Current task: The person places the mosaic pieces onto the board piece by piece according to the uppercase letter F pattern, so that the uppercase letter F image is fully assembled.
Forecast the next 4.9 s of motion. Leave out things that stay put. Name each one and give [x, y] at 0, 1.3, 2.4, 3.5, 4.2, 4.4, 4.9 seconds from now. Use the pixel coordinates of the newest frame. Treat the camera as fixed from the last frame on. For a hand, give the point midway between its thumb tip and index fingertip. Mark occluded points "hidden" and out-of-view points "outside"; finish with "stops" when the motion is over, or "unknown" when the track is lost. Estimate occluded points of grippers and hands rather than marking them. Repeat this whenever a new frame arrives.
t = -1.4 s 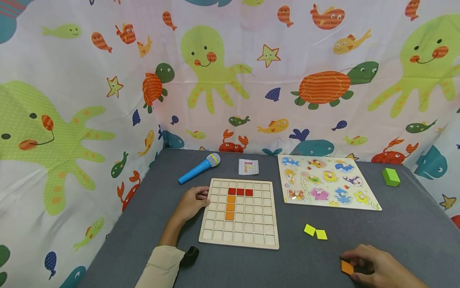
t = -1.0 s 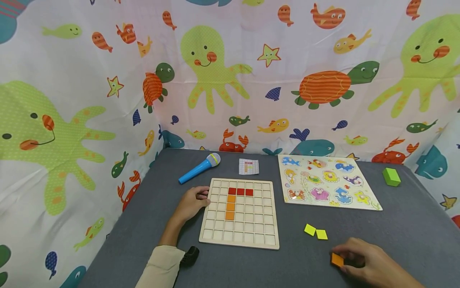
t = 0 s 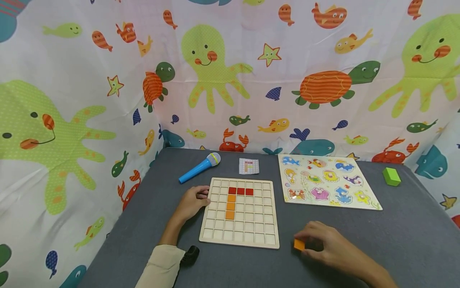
orange square mosaic tile: [299, 245] [256, 233] [233, 224] [230, 224] stops
right hand: [297, 244] [255, 232] [234, 222] [230, 222] [239, 221] [248, 220] [272, 220]

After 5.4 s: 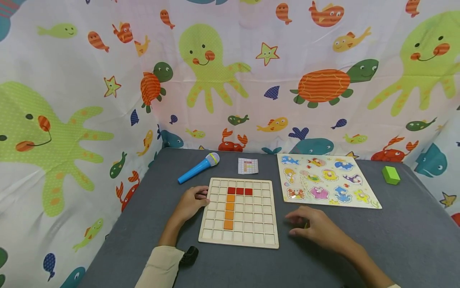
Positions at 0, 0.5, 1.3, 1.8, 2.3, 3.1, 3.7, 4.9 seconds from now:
yellow square mosaic tile: [309, 228] [309, 228] [309, 229] [309, 229] [307, 228] [291, 223] [272, 217] [245, 207]
right hand: [288, 224] [299, 224] [309, 227] [308, 228] [305, 227] [290, 223] [273, 216] [246, 205]

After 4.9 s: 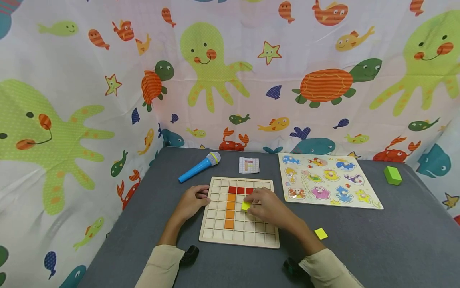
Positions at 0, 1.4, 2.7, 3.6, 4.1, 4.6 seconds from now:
right hand: [247, 205] [242, 205] [272, 206] [302, 220] [312, 224] [317, 229]

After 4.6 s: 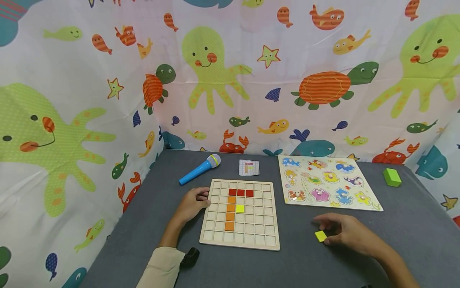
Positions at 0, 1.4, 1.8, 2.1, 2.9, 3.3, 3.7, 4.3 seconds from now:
yellow square mosaic tile: [321, 236] [316, 231] [305, 228] [296, 225] [269, 212] [257, 208] [252, 208] [250, 208]
right hand: [317, 230] [314, 231] [304, 227] [295, 224] [269, 212] [258, 208] [254, 207] [251, 206]

